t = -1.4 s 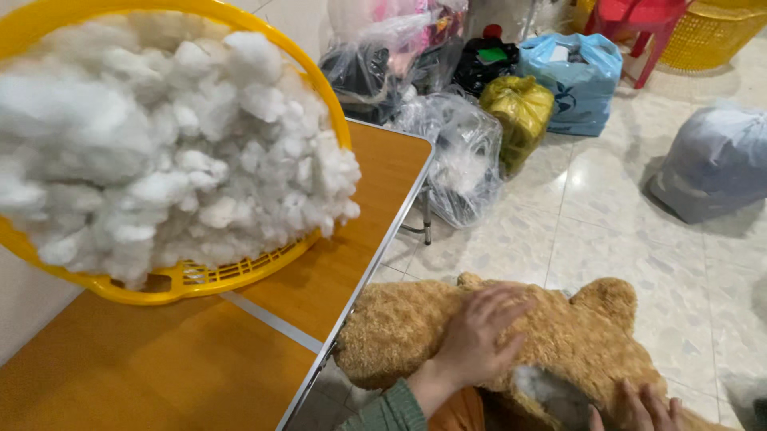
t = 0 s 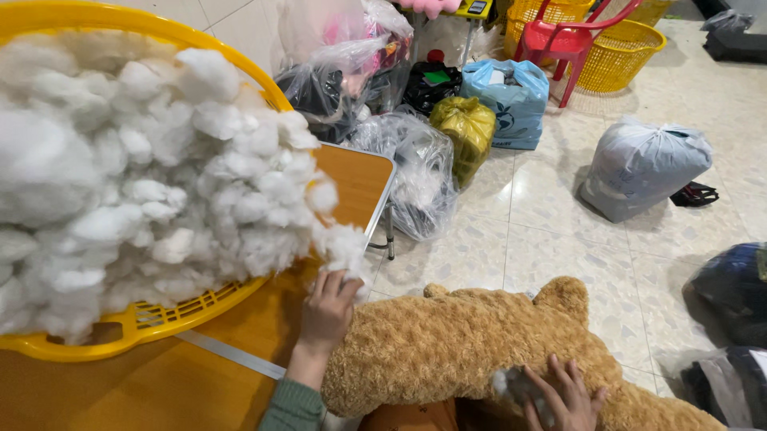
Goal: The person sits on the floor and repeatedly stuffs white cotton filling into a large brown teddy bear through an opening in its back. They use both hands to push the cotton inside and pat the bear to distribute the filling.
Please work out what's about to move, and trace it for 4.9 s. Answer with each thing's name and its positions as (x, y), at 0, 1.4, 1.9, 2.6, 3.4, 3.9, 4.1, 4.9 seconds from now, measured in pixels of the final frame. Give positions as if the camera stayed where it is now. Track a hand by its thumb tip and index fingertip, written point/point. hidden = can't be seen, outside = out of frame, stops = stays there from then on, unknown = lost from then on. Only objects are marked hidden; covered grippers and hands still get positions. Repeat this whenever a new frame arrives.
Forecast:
large brown teddy bear: (515, 345) (553, 340) (559, 345) (558, 342) (563, 344) (567, 347) (569, 342) (567, 352)
small clump of white cotton: (343, 251) (595, 351) (590, 382) (591, 397) (590, 401) (610, 403) (620, 401) (627, 408)
left hand: (352, 286)/(359, 280) (551, 407)/(560, 395) (546, 428)/(564, 403) (550, 392)/(555, 391) outside/(582, 424) (576, 402)/(580, 395) (577, 384)/(599, 364) (597, 372)/(597, 361)
right hand: (524, 400)/(529, 370) (562, 421)/(592, 377) (576, 419)/(585, 397) (582, 423)/(592, 412) (584, 405)/(598, 407) (580, 429)/(608, 409) (587, 415)/(645, 395) (611, 421)/(666, 387)

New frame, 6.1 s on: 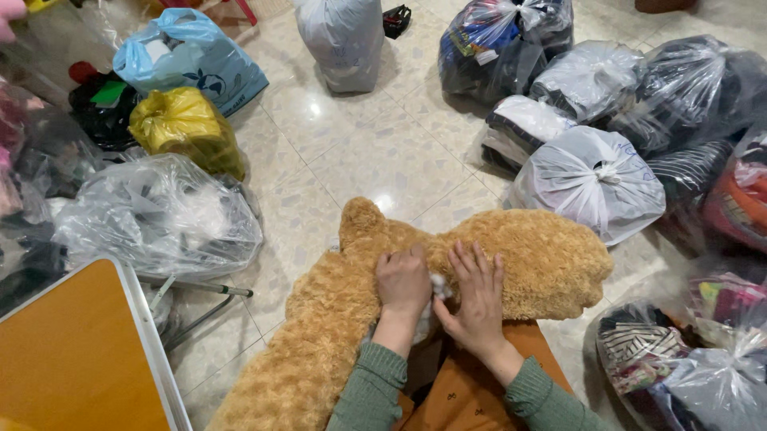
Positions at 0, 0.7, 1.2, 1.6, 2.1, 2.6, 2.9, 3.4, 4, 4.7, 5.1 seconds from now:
small clump of white cotton: (436, 292) (430, 320) (433, 308) (435, 303) (434, 306) (439, 307) (444, 305) (438, 300) (439, 306) (431, 313) (433, 314)
left hand: (417, 259)/(419, 258) (432, 288)/(436, 260) (419, 264)/(427, 248) (438, 303)/(437, 244) (417, 275)/(427, 254) (424, 268)/(426, 249) (436, 296)/(430, 243) (416, 272)/(424, 247) (418, 282)/(428, 243) (403, 274)/(409, 265) (406, 291)/(414, 257)
right hand: (437, 296)/(453, 250) (448, 294)/(451, 251) (431, 313)/(441, 252) (441, 291)/(453, 240) (440, 305)/(434, 249) (445, 294)/(437, 247) (445, 294)/(441, 242) (447, 302)/(444, 245) (452, 279)/(461, 248) (461, 260)/(475, 237) (467, 253)/(481, 234)

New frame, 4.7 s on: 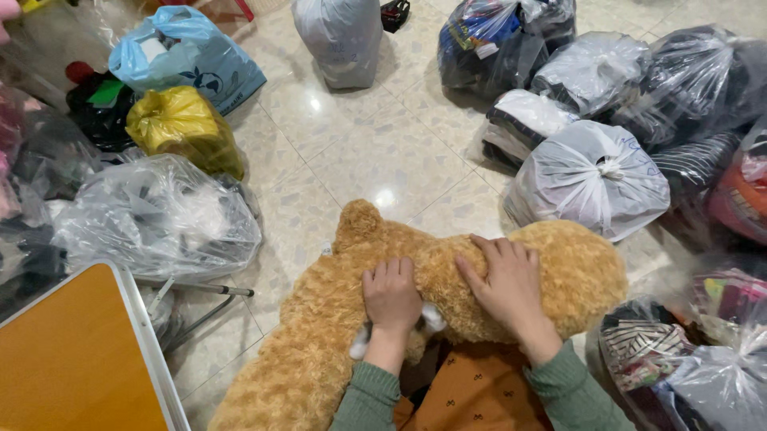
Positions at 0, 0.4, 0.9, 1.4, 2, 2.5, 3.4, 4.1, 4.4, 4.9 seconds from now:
left hand: (401, 276)/(407, 267) (404, 293)/(412, 258) (405, 276)/(410, 266) (417, 305)/(415, 248) (416, 268)/(416, 269) (425, 299)/(417, 244) (471, 274)/(459, 247) (443, 282)/(446, 256) (455, 244)/(413, 194) (477, 252)/(469, 232)
right hand: (460, 262)/(475, 237) (467, 255)/(481, 235) (466, 251)/(476, 234) (454, 270)/(461, 238) (454, 267)/(461, 236) (513, 262)/(533, 233) (589, 202)/(606, 174) (542, 241)/(534, 226) (532, 254)/(541, 234) (593, 258)/(546, 224)

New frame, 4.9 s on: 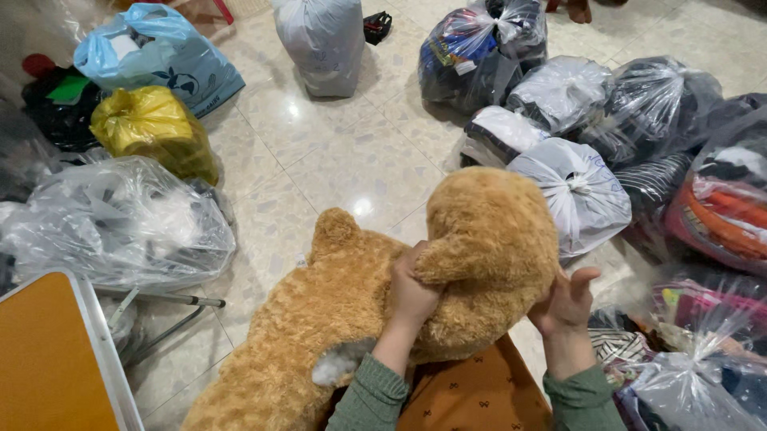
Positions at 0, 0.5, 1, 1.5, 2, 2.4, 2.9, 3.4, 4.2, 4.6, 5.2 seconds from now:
left hand: (455, 269)/(447, 248) (453, 297)/(412, 214) (436, 272)/(403, 248) (439, 257)/(415, 235) (461, 310)/(426, 239) (428, 307)/(437, 290) (441, 305)/(389, 266) (415, 300)/(412, 285) (396, 340)/(378, 301) (395, 319)/(405, 276) (395, 280)/(394, 265)
right hand: (567, 277)/(523, 242) (514, 272)/(515, 263) (498, 293)/(502, 254) (514, 267)/(529, 245) (528, 275)/(564, 280) (518, 298)/(501, 299) (475, 288)/(478, 263) (476, 296)/(481, 279) (476, 268)/(481, 241) (429, 290)/(424, 262) (409, 318)/(426, 265)

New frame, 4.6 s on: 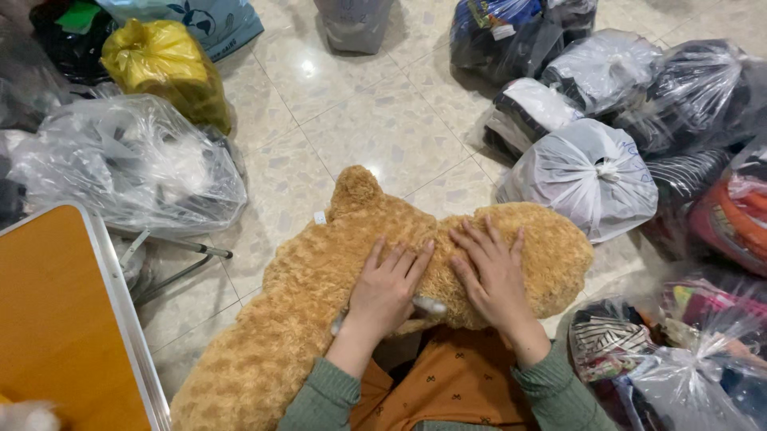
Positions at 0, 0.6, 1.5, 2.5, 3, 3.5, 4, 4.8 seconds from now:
large brown teddy bear: (376, 254) (377, 254) (376, 256) (375, 259) (374, 262) (371, 260) (374, 259) (350, 279)
left hand: (416, 285)/(432, 243) (419, 247)/(419, 231) (414, 243)/(416, 232) (433, 253)/(445, 216) (416, 251)/(421, 249) (407, 277)/(426, 229) (410, 274)/(438, 225) (336, 310)/(301, 259)
right hand: (456, 259)/(453, 231) (433, 285)/(457, 233) (440, 282)/(458, 235) (445, 277)/(472, 231) (445, 283)/(467, 236) (445, 284)/(465, 234) (446, 284)/(466, 235) (385, 296)/(389, 254)

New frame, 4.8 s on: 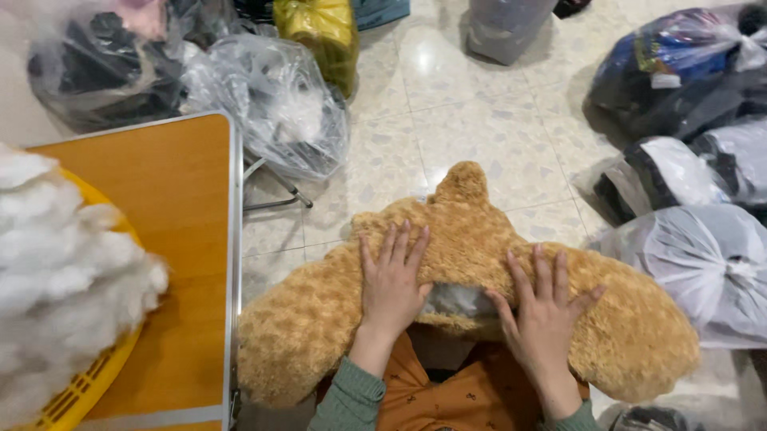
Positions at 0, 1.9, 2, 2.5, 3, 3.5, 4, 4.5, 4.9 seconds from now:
large brown teddy bear: (461, 263) hidden hidden (430, 259) (431, 263) (432, 259) (431, 265) (455, 284) (463, 282)
large clump of white cotton: hidden (68, 258) (78, 250) (125, 299) (126, 370) (124, 381) (165, 353) (446, 312) (456, 288)
left hand: (433, 287)/(425, 228) (155, 258)/(86, 223) (144, 260)/(91, 230) (148, 330)/(129, 313) (135, 403)/(95, 376) (190, 361)/(88, 348) (190, 367)/(165, 362) (433, 329)/(448, 329) (467, 340)/(490, 307)

